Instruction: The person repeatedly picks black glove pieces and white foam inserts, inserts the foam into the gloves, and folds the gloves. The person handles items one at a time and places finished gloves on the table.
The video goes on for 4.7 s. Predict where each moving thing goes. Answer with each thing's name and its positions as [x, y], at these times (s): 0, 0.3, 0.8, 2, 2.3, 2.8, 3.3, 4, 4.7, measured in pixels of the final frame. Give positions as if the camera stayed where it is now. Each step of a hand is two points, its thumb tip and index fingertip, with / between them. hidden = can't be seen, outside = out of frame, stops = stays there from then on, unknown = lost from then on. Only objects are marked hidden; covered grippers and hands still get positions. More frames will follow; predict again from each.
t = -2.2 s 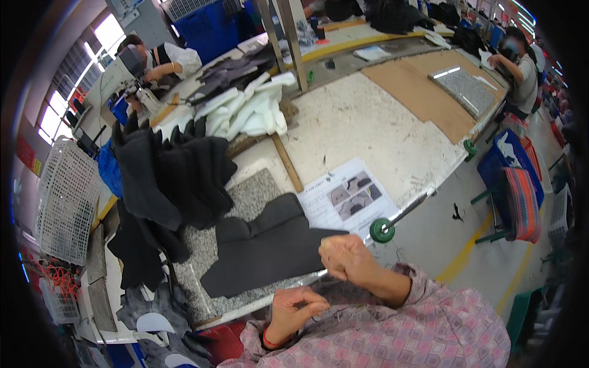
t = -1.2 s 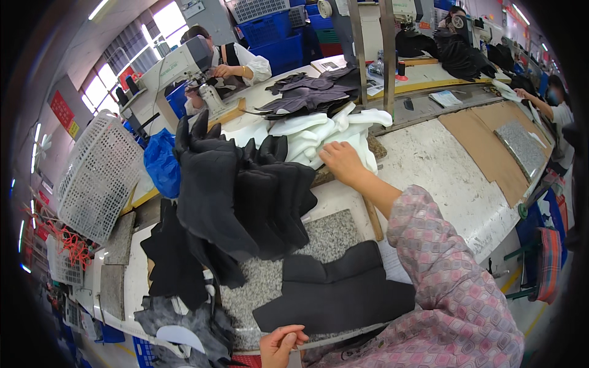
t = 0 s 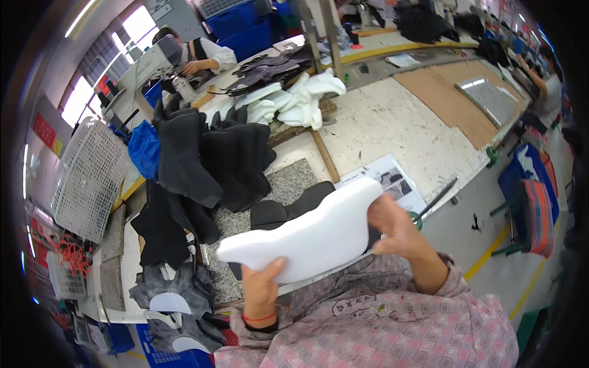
black fabric glove piece: [287, 212] [287, 212] [287, 212] [309, 237] [303, 270] [343, 320] [343, 317] [347, 321] [337, 319]
white foam insert: [308, 235] [310, 231] [326, 239] [340, 210] [355, 234] [413, 287] [420, 271] [320, 219] [321, 272]
left hand: [282, 261]/[265, 236] [301, 252]/[282, 238] [350, 269]/[316, 232] [297, 211]/[291, 202] [288, 251]/[283, 228] [316, 302]/[323, 289] [319, 308]/[330, 290] [323, 317]/[327, 298] [320, 317]/[302, 289]
right hand: [364, 241]/[358, 181] [332, 245]/[339, 216] [316, 261]/[332, 217] [329, 190]/[331, 191] [344, 237]/[330, 209] [410, 292]/[392, 267] [426, 265]/[407, 247] [328, 227]/[299, 201] [334, 266]/[299, 261]

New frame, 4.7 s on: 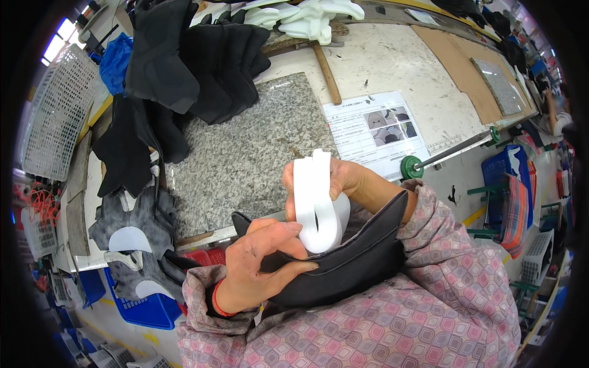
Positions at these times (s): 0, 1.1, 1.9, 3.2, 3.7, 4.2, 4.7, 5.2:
black fabric glove piece: [341, 271] [336, 234] [343, 237] [347, 246] [363, 223] [354, 251] [339, 232] [352, 249]
white foam insert: [318, 204] [319, 193] [323, 177] [337, 186] [339, 182] [330, 201] [330, 164] [326, 197]
left hand: [313, 266]/[299, 226] [293, 236]/[307, 194] [316, 214]/[316, 198] [327, 215]/[328, 186] [331, 207]/[329, 189] [325, 221]/[325, 200] [299, 195]/[289, 167] [303, 229]/[297, 224]
right hand: [338, 199]/[289, 187] [363, 188]/[367, 167] [347, 190]/[351, 173] [365, 194]/[352, 164] [360, 184]/[360, 171] [352, 222]/[361, 201] [355, 208]/[351, 181] [358, 228]/[354, 208]

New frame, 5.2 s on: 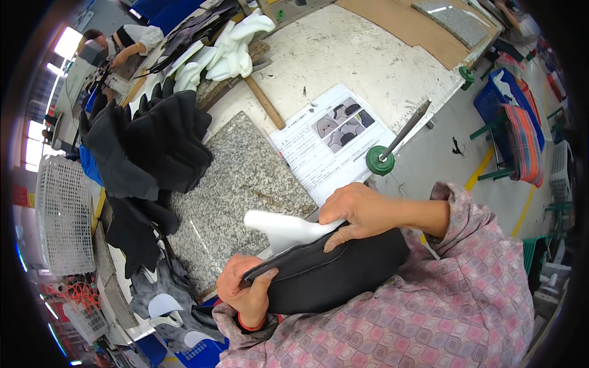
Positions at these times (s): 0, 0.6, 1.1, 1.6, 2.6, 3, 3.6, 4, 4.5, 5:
black fabric glove piece: [322, 274] [320, 268] [321, 271] [310, 280] [291, 262] [244, 227] [250, 221] [268, 233] [251, 216] [268, 175]
white foam insert: [290, 230] [282, 237] [290, 234] [289, 241] [245, 211] [281, 177] [289, 179] [287, 195] [294, 181] [280, 89]
left hand: [274, 268]/[265, 267] [265, 262]/[255, 258] [275, 264]/[264, 259] [270, 263]/[256, 230] [205, 224]/[202, 198] [218, 233]/[211, 224] [235, 245]/[233, 239] [241, 255]/[232, 249] [215, 240]/[216, 227] [207, 193]/[221, 174]
right hand: [329, 249]/[323, 229] [320, 248]/[305, 227] [325, 251]/[287, 225] [320, 256]/[288, 238] [266, 253]/[286, 219] [286, 212]/[270, 194] [276, 199]/[281, 203] [286, 196]/[285, 210] [303, 232]/[291, 189] [283, 163]/[318, 133]

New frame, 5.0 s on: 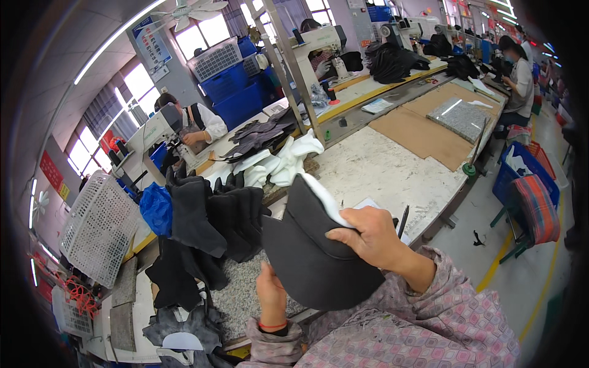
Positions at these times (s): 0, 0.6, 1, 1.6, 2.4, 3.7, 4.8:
black fabric glove piece: [313, 253] [287, 274] [283, 265] [313, 288] [389, 294] [403, 225] [384, 238]
white foam insert: [327, 201] [280, 226] hidden hidden hidden hidden hidden
left hand: [263, 262]/[275, 252] [284, 239]/[293, 224] [293, 232]/[309, 223] [284, 329]/[309, 322] [295, 301]/[335, 300] [375, 251]/[372, 227] [376, 258]/[366, 242]
right hand: [326, 237]/[345, 226] [315, 305]/[307, 279] [330, 299]/[320, 292] [348, 241]/[354, 241] [436, 270]/[419, 260] [394, 194]/[388, 207] [381, 198]/[388, 203]

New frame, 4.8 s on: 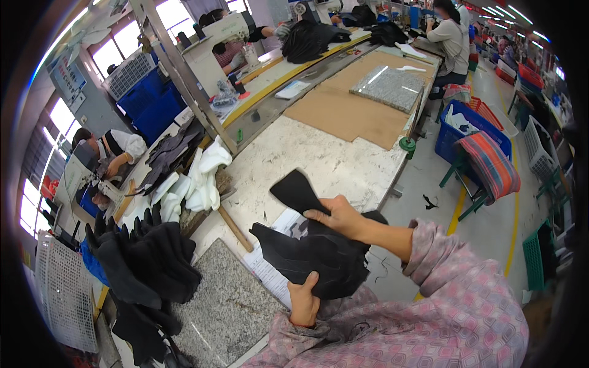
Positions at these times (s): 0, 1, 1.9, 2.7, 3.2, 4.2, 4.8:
black fabric glove piece: [318, 253] [324, 262] [321, 259] [298, 240] [302, 239] [309, 235] [306, 231]
left hand: [316, 275]/[300, 256] [299, 270]/[304, 259] [276, 271]/[277, 257] [266, 262]/[278, 250] [264, 259]/[283, 249] [282, 247]/[296, 241] [285, 244]/[297, 235]
right hand: [301, 214]/[313, 214] [291, 214]/[294, 208] [292, 201]/[295, 201] [300, 182]/[302, 180] [300, 198]/[304, 202] [303, 191]/[299, 205] [302, 195]/[296, 204]

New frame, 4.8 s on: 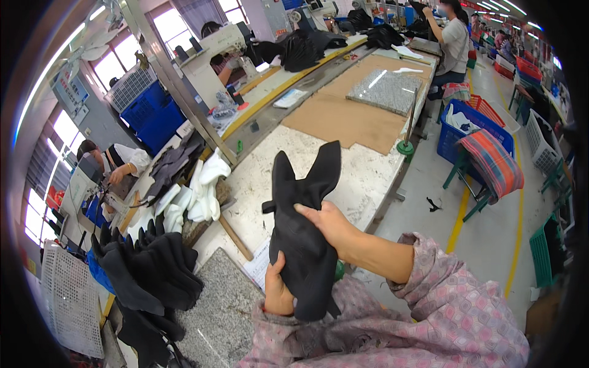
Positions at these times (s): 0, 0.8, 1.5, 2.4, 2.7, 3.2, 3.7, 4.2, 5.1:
black fabric glove piece: [302, 239] [308, 244] [316, 241] [306, 245] [320, 255] [328, 272] [317, 264] [328, 252] [301, 232]
left hand: [282, 252]/[295, 243] [288, 258]/[305, 246] [291, 252]/[294, 238] [291, 281]/[292, 279] [311, 264]/[294, 241] [321, 256]/[310, 237] [309, 259]/[293, 250] [332, 249]/[324, 228] [331, 239]/[313, 230]
right hand: [294, 205]/[289, 213] [298, 209]/[295, 211] [308, 213]/[304, 212] [300, 215]/[296, 213] [290, 226]/[295, 220] [287, 238]/[296, 232] [281, 244]/[293, 231] [341, 169]/[348, 162] [348, 223]/[345, 222]

